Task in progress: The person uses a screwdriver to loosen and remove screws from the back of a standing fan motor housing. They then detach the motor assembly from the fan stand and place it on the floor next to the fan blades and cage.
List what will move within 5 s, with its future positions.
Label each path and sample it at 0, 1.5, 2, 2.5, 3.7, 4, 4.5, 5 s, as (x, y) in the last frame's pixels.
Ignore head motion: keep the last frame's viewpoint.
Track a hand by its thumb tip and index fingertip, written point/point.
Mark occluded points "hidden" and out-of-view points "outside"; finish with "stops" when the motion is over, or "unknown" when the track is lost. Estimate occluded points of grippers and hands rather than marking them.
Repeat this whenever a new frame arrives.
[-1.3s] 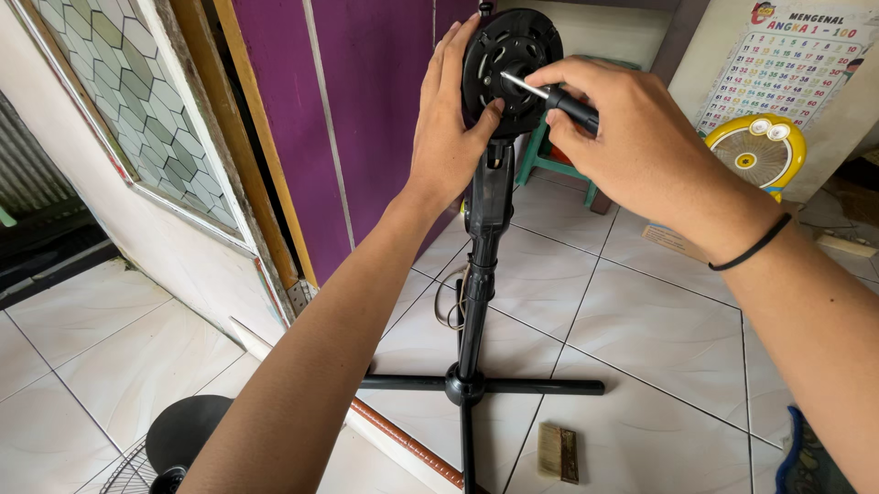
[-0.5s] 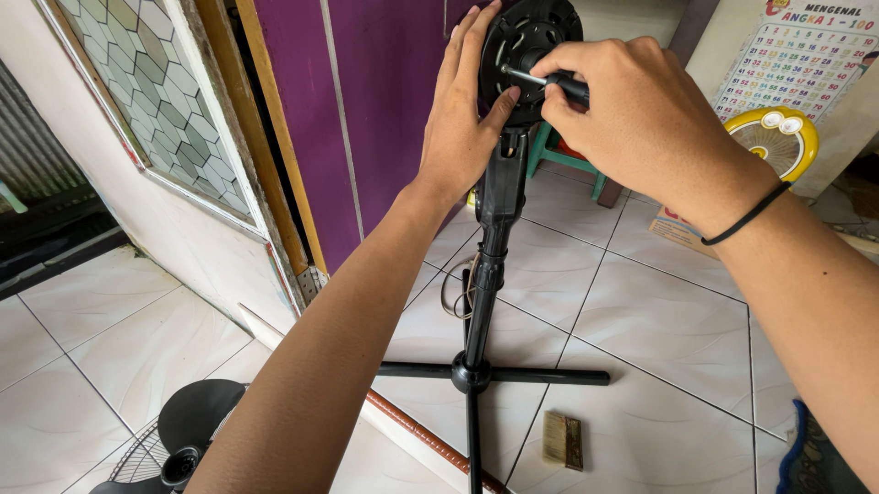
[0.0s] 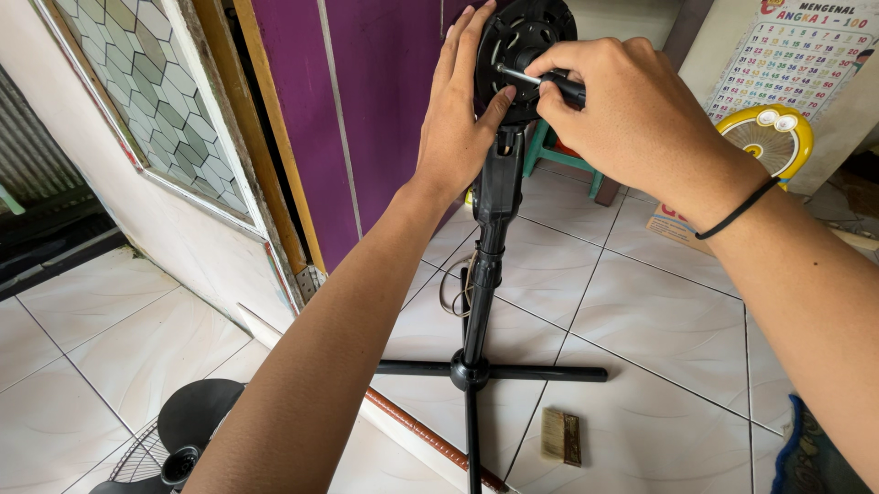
black-handled screwdriver: (552, 84) (524, 69) (513, 68) (535, 75) (527, 93) (527, 94) (532, 90) (541, 90)
black fan motor housing: (526, 59) (517, 58) (521, 57) (520, 59) (514, 72) (516, 72) stops
left hand: (515, 93)/(485, 7) (512, 88)/(478, 11) (508, 87)/(476, 7) (510, 90)/(478, 7) (503, 100)/(467, 21) (506, 100)/(467, 19) (508, 105)/(477, 26) (506, 105)/(484, 22)
right hand: (549, 92)/(541, 76) (531, 75)/(545, 91) (561, 94)/(543, 64) (545, 70)/(557, 68) (537, 78)/(565, 69) (531, 80)/(557, 76) (548, 78)/(573, 73) (550, 85)/(567, 82)

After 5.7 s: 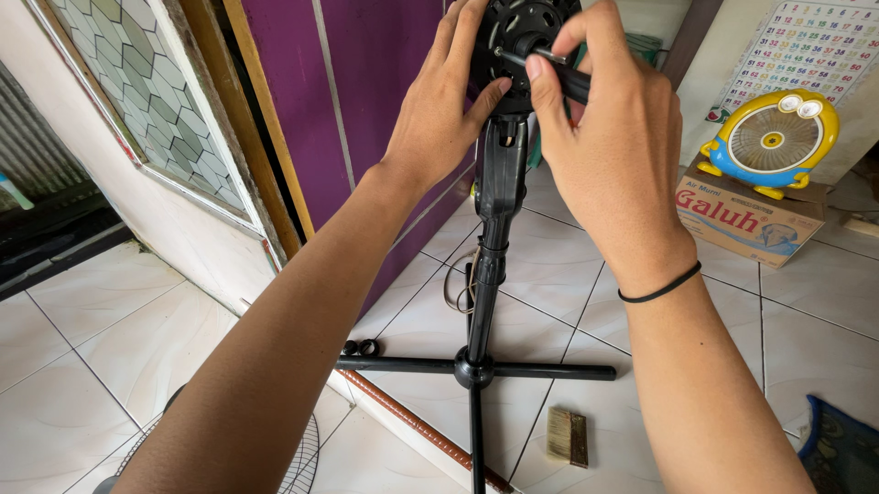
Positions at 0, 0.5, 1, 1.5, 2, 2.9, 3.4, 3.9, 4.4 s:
black-handled screwdriver: (563, 77) (546, 63) (540, 63) (546, 63) (543, 63) (576, 64) (548, 59) (545, 62) (538, 64)
left hand: (508, 87)/outside (500, 71)/outside stops
right hand: (534, 60)/(562, 55) (544, 58)/(564, 45) (544, 56)/(562, 37) (557, 55)/(580, 39) (557, 55)/(584, 31) (544, 45)/(577, 22) (544, 54)/(562, 17) (550, 50)/(566, 27) (546, 54)/(578, 36)

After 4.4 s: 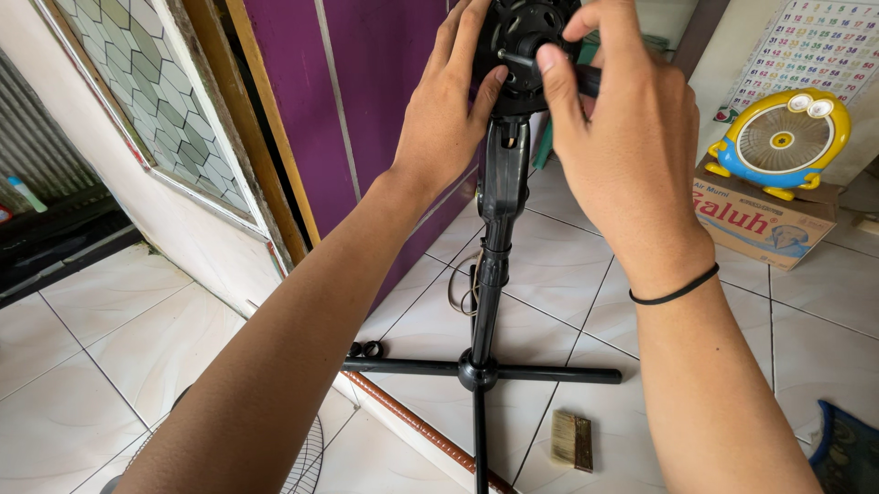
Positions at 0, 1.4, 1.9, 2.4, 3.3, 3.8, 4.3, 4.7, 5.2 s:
black-handled screwdriver: (538, 66) (549, 62) (548, 62) (554, 69) (558, 61) (549, 62) (542, 63) (537, 61) (548, 64)
right hand: (546, 55)/(577, 37) (550, 60)/(573, 26) (556, 57)/(578, 42) (544, 79)/(570, 60) (554, 73)/(578, 36) (559, 58)/(583, 37) (553, 56)/(569, 51) (547, 69)/(576, 43) (549, 64)/(574, 54)

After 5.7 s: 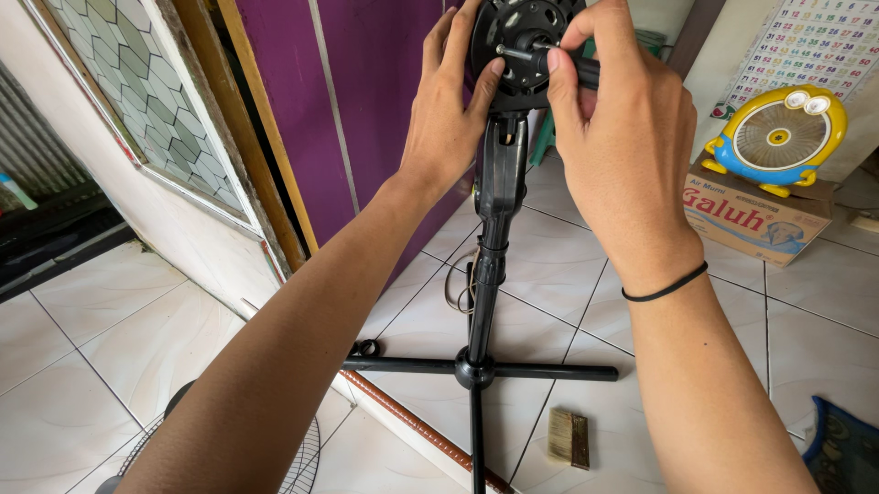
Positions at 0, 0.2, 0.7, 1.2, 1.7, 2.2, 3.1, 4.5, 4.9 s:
black-handled screwdriver: (544, 59) (544, 53) (541, 60) (527, 66) (530, 67) (525, 62) (533, 66) stops
left hand: (500, 65)/outside (533, 101)/(440, 5) (539, 104)/(446, 20) (533, 105)/(454, 20) (532, 98)/(451, 17) (538, 102)/(451, 23) stops
right hand: (549, 58)/(574, 49) (551, 63)/(571, 50) (544, 68)/(559, 47) (534, 74)/(553, 71) (527, 77)/(547, 63) (530, 71)/(553, 67) (536, 63)/(556, 49) (538, 76)/(558, 56) (538, 64)/(564, 51)

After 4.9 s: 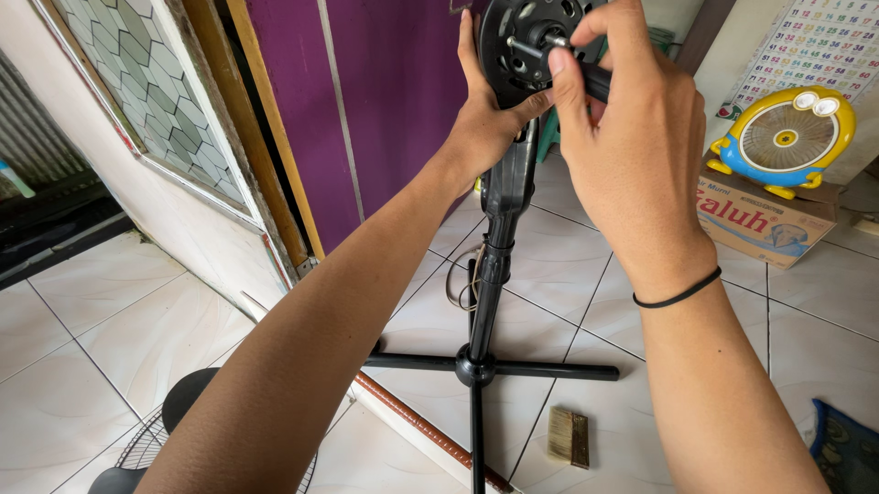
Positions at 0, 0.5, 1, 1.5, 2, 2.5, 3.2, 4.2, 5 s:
small metal screw: (511, 41) (514, 40) (512, 41) (511, 42) (509, 42) (510, 42) (512, 42) (512, 42) (529, 44)
left hand: (550, 97)/(461, 17) (550, 97)/(461, 15) (549, 97)/(461, 16) (550, 97)/(459, 19) (549, 97)/(460, 19) (549, 97)/(459, 21) (549, 97)/(460, 20) (547, 98)/(463, 21) (564, 102)/(480, 20)
right hand: (556, 55)/(584, 41) (562, 51)/(589, 35) (561, 61)/(582, 41) (558, 60)/(577, 47) (553, 67)/(577, 47) (558, 63)/(578, 58) (567, 49)/(587, 51) (540, 73)/(550, 49) (562, 71)/(548, 34)

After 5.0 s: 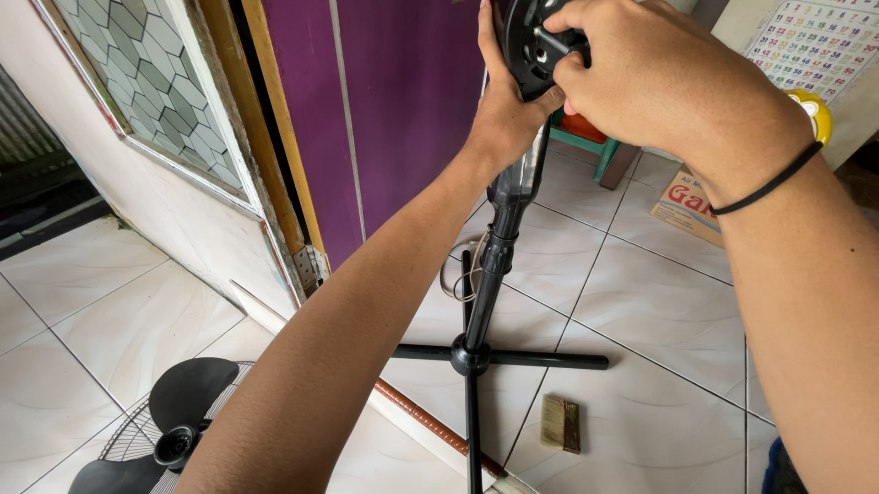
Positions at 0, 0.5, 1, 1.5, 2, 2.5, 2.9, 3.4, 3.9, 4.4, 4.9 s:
black-handled screwdriver: (563, 49) (569, 76) (570, 69) (570, 60) (582, 53) (591, 78) (583, 103) (552, 179) (496, 258) (445, 291) (388, 311)
small metal screw: (537, 32) (539, 32) (539, 30) (542, 33) (549, 26) (552, 21) (548, 33) (527, 110) (468, 212) (418, 251) hidden
left hand: (563, 92)/(483, 7) (555, 96)/(483, 6) (555, 97)/(485, 9) (563, 93)/(483, 6) (569, 85)/(482, 3) (565, 93)/(472, 6) (542, 110)/(447, 18) (481, 121)/(490, 118) (459, 208)/(469, 212) (413, 246)/(420, 248) (310, 269)/(327, 270)
right hand: (570, 59)/(555, 22) (564, 87)/(547, 19) (560, 71)/(552, 34) (565, 65)/(554, 28) (581, 60)/(561, 28) (576, 82)/(560, 24) (578, 117)/(564, 47) (538, 183)/(538, 119) (484, 266)/(474, 214) (436, 298)/(418, 248) (384, 321)/(361, 281)

